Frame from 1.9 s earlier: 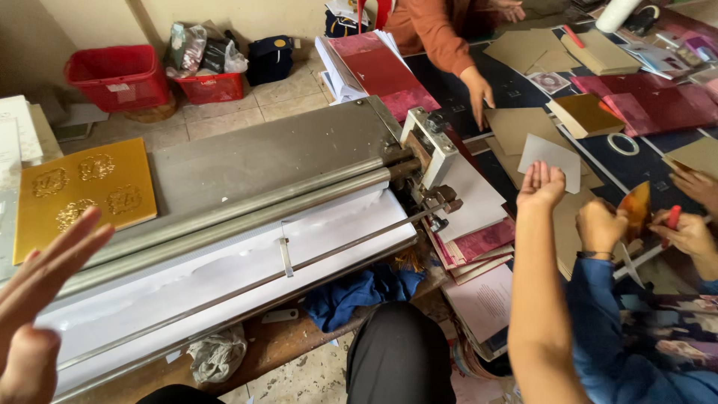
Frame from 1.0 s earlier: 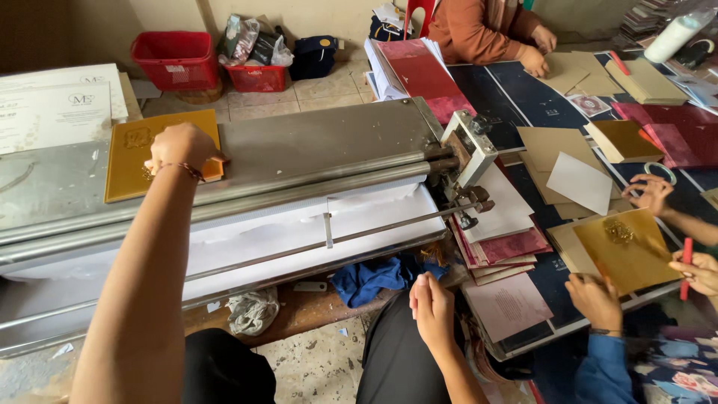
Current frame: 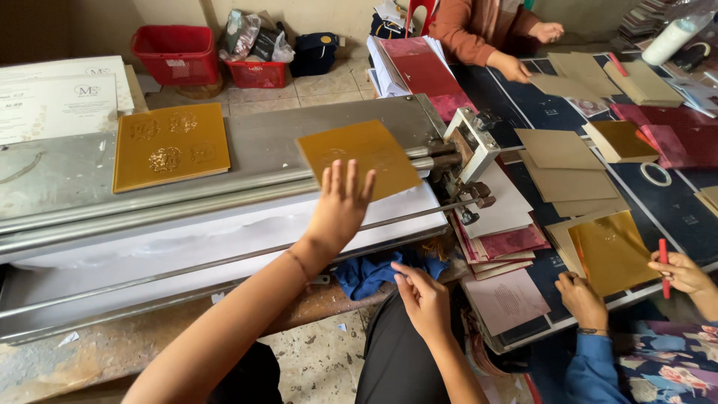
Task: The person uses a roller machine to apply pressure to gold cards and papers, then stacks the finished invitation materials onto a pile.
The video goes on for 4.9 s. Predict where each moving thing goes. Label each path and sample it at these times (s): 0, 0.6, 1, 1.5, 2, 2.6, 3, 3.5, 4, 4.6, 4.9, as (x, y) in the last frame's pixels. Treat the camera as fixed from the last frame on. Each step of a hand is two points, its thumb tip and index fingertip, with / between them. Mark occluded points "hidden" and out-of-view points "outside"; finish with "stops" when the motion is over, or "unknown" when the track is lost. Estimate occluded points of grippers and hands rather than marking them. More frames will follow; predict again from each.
gold card with white back: (358, 160) (362, 161) (298, 112) (318, 131) (344, 179) (349, 224) (384, 213) (657, 101) (539, 155) stops
gold card with white back: (171, 146) (171, 146) (171, 146) (171, 146) (171, 146) (171, 146) (172, 146) (192, 130) (180, 127) (261, 166) (302, 163)
left hand: (361, 199)/(373, 170) (366, 197)/(378, 171) (305, 133)/(312, 129) (333, 137)/(319, 134) (330, 138)/(315, 134) (233, 129)/(210, 141) (233, 151)/(201, 152) (215, 138)/(188, 149) (193, 148)/(186, 146) (258, 213)/(263, 179) (312, 201)/(322, 172)
right hand: (399, 278)/(394, 265) (413, 273)/(416, 290) (414, 275)/(411, 297) (402, 258)/(395, 258) (357, 199)/(357, 206) (387, 246)/(382, 251) (465, 212)/(465, 212) (662, 158)/(666, 158) (579, 192)/(579, 191) (515, 232)/(502, 263) (468, 257)/(464, 263)

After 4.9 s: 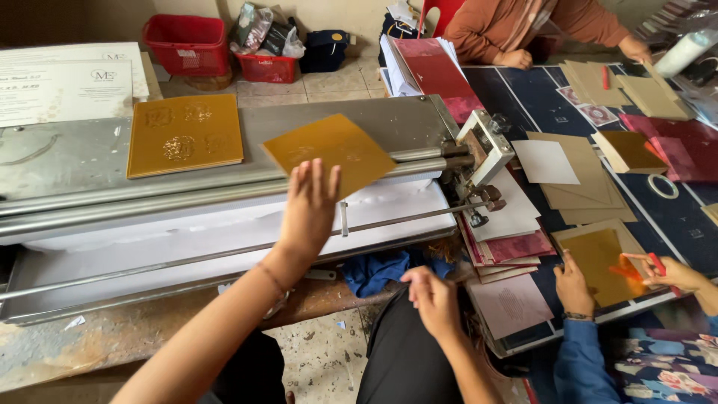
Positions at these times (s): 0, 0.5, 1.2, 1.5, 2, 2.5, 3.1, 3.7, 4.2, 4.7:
gold card with white back: (329, 156) (353, 159) (387, 153) (353, 158) (357, 156) (339, 161) (393, 155) (352, 156) (365, 164) (368, 160)
left hand: (325, 196)/(337, 167) (339, 204)/(361, 171) (373, 188)/(391, 163) (339, 196)/(358, 169) (338, 198)/(361, 167) (320, 204)/(343, 174) (380, 191)/(397, 165) (333, 198)/(356, 167) (342, 204)/(369, 174) (350, 202)/(372, 171)
right hand: (479, 258)/(474, 264) (390, 281)/(389, 274) (407, 279)/(408, 283) (397, 281)/(403, 286) (391, 283)/(404, 303) (389, 283)/(397, 295) (385, 283)/(387, 276) (398, 279)/(406, 290) (389, 283)/(401, 300) (407, 287)/(406, 300)

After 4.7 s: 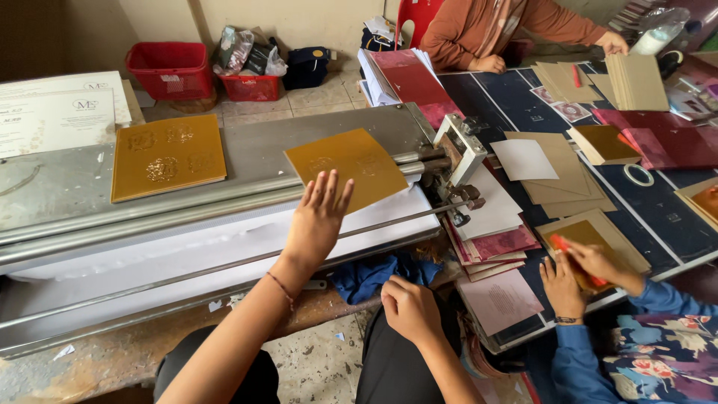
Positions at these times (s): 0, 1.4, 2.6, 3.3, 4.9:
gold card with white back: (346, 171) (290, 127) (326, 203) (348, 232) (601, 79)
left hand: (333, 213)/(351, 181) (302, 152)/(300, 129) (280, 184)/(290, 167) (194, 278)/(198, 249) unknown
right hand: (393, 292)/(393, 305) (378, 282)/(378, 254) (356, 219)/(357, 225) (406, 233)/(405, 227) (636, 149)/(639, 144)

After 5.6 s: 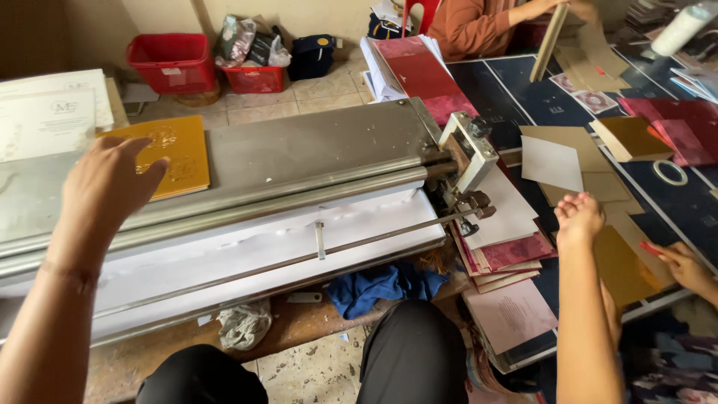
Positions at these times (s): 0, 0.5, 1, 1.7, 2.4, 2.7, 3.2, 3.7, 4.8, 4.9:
gold card with white back: (151, 159) (152, 162) (188, 150) (346, 170) (371, 171) (301, 134) (271, 129) (286, 138) (321, 229) (322, 242)
left hand: (165, 161)/(148, 139) (221, 168)/(185, 166) (191, 179)/(185, 160) (337, 207)/(351, 176) (362, 201)/(375, 176) (307, 159)/(308, 145) (306, 138)/(288, 155) (300, 163)/(298, 140) (259, 208)/(263, 177) (232, 221)/(234, 190)
right hand: (580, 203)/(579, 195) (433, 288)/(421, 316) (395, 293)/(397, 315) (384, 296)/(386, 309) (375, 295)/(381, 299) (376, 293)/(381, 296) (376, 293)/(379, 299) (389, 275)/(385, 271) (367, 243)/(372, 254) (372, 251)/(374, 260)

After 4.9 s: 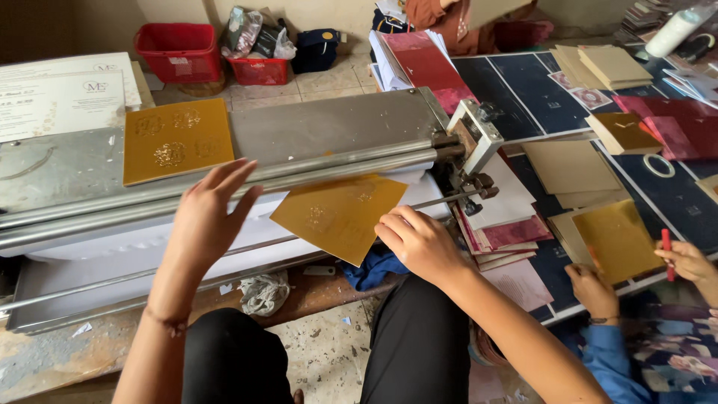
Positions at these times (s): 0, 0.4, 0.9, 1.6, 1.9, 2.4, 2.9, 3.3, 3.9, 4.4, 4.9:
gold card with white back: (339, 214) (355, 216) (603, 73) (582, 180) stops
gold card with white back: (177, 140) (177, 140) (177, 140) (177, 140) (177, 140) (177, 140) (177, 140) (174, 142) (198, 121) (309, 162) (318, 166)
left hand: (257, 192)/(259, 163) (194, 238)/(196, 214) (169, 272)/(172, 254) (174, 290)/(187, 285) (184, 292)/(199, 281) (198, 293)/(210, 283) (205, 146)/(180, 132) (239, 153)/(204, 142) (213, 144)/(202, 139) (301, 200)/(311, 166) (305, 205)/(323, 170)
right hand: (385, 223)/(386, 232) (421, 219)/(422, 214) (618, 141)/(627, 141) (570, 194)/(567, 191) (570, 198)/(562, 195) (471, 258)/(460, 288) (394, 276)/(392, 288) (396, 271)/(392, 283) (392, 270)/(390, 283) stops

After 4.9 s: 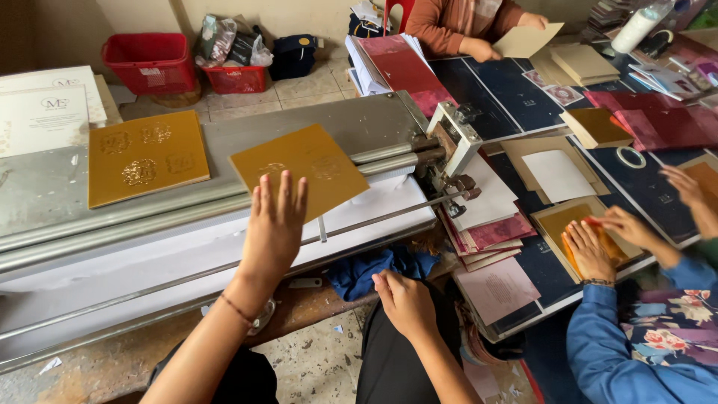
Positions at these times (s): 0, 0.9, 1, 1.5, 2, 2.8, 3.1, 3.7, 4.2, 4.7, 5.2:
gold card with white back: (298, 176) (292, 175) (302, 173) (305, 176) (333, 168) (320, 166) (325, 169) (285, 173) (315, 164) (292, 136) (287, 131)
left hand: (287, 216)/(304, 180) (286, 218)/(298, 181) (295, 212)/(308, 177) (297, 217)/(311, 181) (358, 213)/(338, 172) (327, 192)/(326, 167) (331, 195)/(330, 168) (294, 205)/(291, 177) (325, 184)/(318, 159) (302, 155)/(296, 162) (299, 150)/(293, 146)

